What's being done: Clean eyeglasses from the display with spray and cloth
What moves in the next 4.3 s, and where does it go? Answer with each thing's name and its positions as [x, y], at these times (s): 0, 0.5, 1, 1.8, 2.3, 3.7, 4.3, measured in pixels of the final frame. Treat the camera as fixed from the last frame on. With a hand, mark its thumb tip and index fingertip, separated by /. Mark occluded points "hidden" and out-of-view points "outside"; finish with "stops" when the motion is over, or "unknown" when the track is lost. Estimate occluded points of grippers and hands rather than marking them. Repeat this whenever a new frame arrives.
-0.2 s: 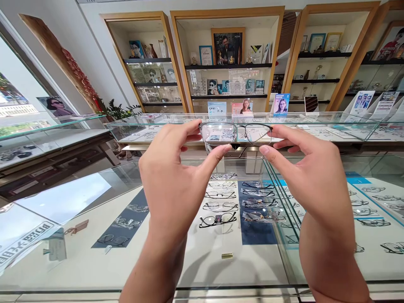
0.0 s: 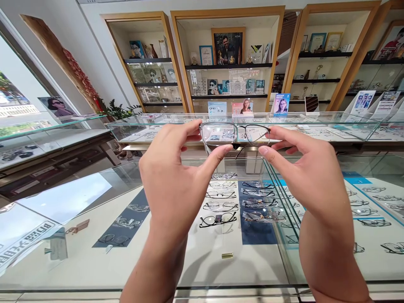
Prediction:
black half-rim eyeglasses: [235, 134] [237, 134] [240, 128] [239, 125] [239, 127] [247, 131] [246, 129]
left hand: [237, 151]/[211, 123] [237, 151]/[213, 122] [228, 141]/[209, 121] [234, 139]/[205, 110] [234, 139]/[207, 114] [238, 144]/[212, 119] [235, 140]/[206, 117]
right hand: [260, 146]/[261, 133] [261, 148]/[260, 136] [269, 140]/[272, 117] [267, 140]/[273, 117] [265, 140]/[272, 118] [290, 118]/[287, 119] [294, 117]/[282, 117]

